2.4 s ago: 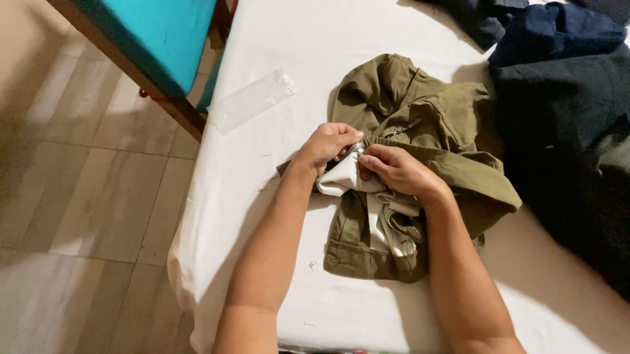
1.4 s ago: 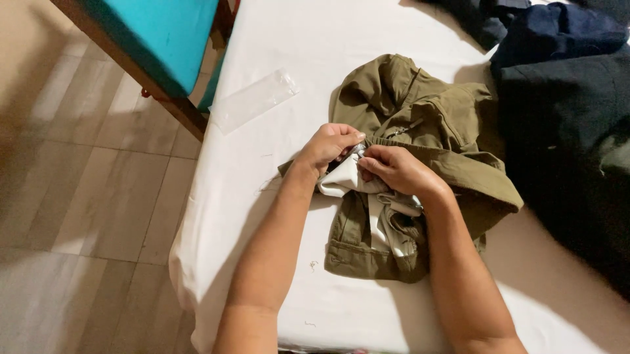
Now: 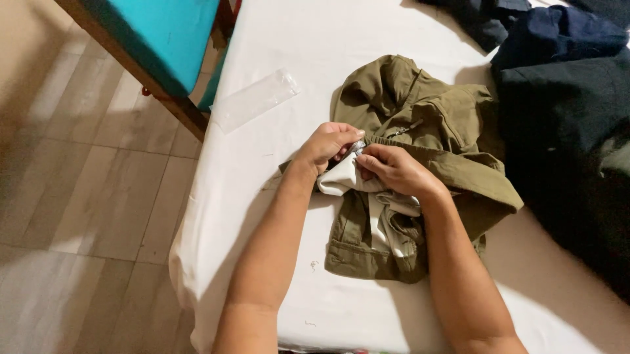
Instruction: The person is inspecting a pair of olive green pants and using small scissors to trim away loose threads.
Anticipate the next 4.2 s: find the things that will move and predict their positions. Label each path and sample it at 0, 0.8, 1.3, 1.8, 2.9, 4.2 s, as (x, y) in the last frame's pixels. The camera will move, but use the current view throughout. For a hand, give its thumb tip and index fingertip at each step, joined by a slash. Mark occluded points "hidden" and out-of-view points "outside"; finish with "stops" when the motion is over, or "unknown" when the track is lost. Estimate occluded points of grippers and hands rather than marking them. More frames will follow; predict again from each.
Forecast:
small metal scissors: (358, 151) (358, 152) (358, 151) (359, 150) (376, 151) (418, 145)
left hand: (363, 135)/(362, 139) (362, 135)/(362, 139) (362, 134)/(361, 139) (361, 131)/(360, 137) (351, 138)/(347, 136) (407, 163)/(387, 163)
right hand: (360, 157)/(358, 169) (361, 158)/(363, 168) (360, 159)/(361, 169) (361, 155)/(362, 168) (360, 156)/(356, 129) (404, 151)/(403, 146)

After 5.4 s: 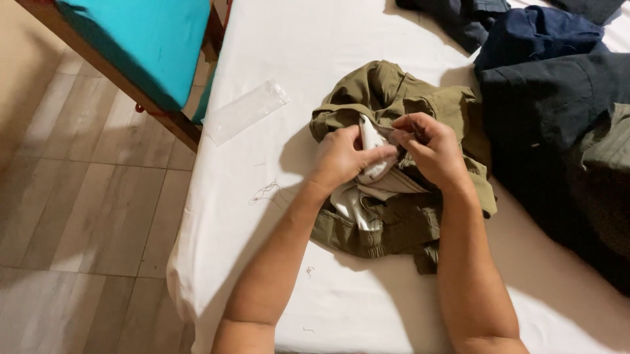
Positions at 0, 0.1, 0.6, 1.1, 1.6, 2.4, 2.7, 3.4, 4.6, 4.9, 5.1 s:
small metal scissors: hidden hidden (425, 130) (388, 145) (386, 148) (383, 147) (382, 147) hidden (412, 133) (425, 126) (399, 141)
left hand: (401, 155)/(373, 153) (387, 134)/(360, 136) (375, 149)/(384, 143) (378, 158)/(387, 140) (377, 165)/(391, 140) (373, 165)/(393, 140) (373, 165)/(393, 141) (376, 160)/(384, 118) (384, 155)/(383, 153) (377, 155)/(376, 155) (379, 154)/(375, 154)
right hand: (400, 134)/(396, 122) (397, 133)/(394, 123) (406, 128)/(403, 121) (395, 142)/(388, 166) (387, 140)/(390, 173) (385, 142)/(390, 169) (384, 142)/(389, 167) (376, 149)/(377, 123) (395, 127)/(394, 127) (408, 119)/(408, 119) (411, 134)/(398, 150)

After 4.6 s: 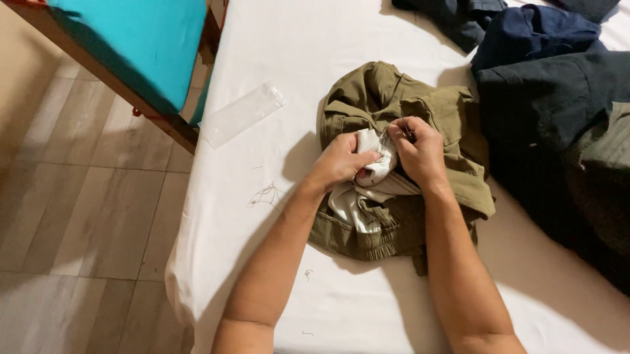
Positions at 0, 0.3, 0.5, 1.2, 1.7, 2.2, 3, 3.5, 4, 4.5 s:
small metal scissors: (408, 134) (421, 126) (395, 142) (382, 142) (378, 140) (378, 141) (399, 143) (400, 139) (386, 146) (384, 146)
left hand: (380, 156)/(380, 153) (373, 156)/(373, 156) (376, 155)/(372, 155) (371, 158)/(369, 156) (369, 159)/(368, 158) (370, 159)/(368, 157) (366, 147)/(353, 154) (374, 162)/(365, 163) (369, 154)/(361, 154) (378, 156)/(363, 157)
right hand: (392, 127)/(391, 127) (404, 119)/(404, 119) (407, 134)/(394, 151) (383, 137)/(384, 161) (382, 137)/(385, 158) (383, 141)/(385, 157) (377, 139)/(379, 141) (383, 137)/(384, 134) (393, 142)/(396, 169) (393, 139)/(395, 170)

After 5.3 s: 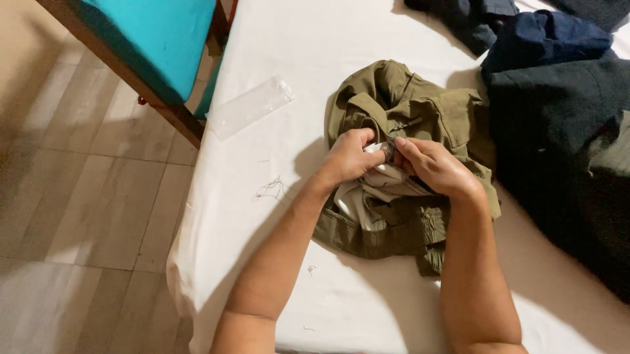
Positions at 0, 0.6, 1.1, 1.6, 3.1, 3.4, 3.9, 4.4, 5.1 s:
small metal scissors: (393, 144) (391, 143) (391, 143) (400, 142) (439, 128) (405, 146) (395, 145) stops
right hand: (400, 137)/(400, 168) (396, 140)/(400, 166) (396, 143)/(399, 165) (406, 136)/(408, 167) (419, 121)/(421, 117) (410, 135)/(407, 163) (399, 140)/(401, 166) (400, 139)/(397, 162) (401, 140)/(403, 160)

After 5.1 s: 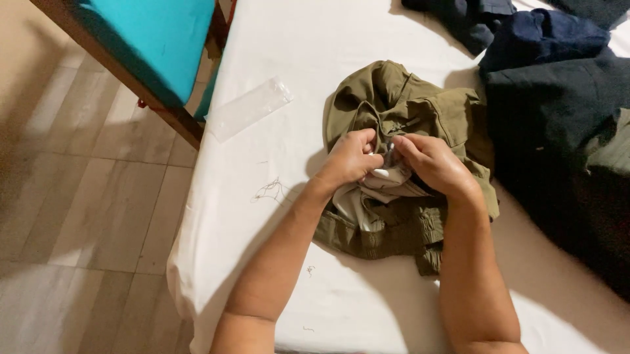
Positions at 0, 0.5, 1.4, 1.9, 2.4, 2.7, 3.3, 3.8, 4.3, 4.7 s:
small metal scissors: (392, 144) (406, 142) (417, 133) (415, 141) (423, 134) (420, 129) (419, 128) (386, 147) stops
left hand: (380, 161)/(376, 159) (383, 154)/(366, 162) (374, 153)/(363, 159) (376, 142)/(366, 140) (385, 147)/(372, 148) (376, 151)/(360, 156) (377, 156)/(363, 160) (365, 151)/(355, 154) stops
right hand: (398, 140)/(401, 160) (390, 140)/(387, 141) (399, 128)/(393, 121) (397, 138)/(395, 133) (403, 128)/(401, 126) (400, 130)/(398, 125) (393, 135)/(407, 133) (387, 133)/(389, 168) (387, 137)/(383, 162) (386, 141)/(380, 164)

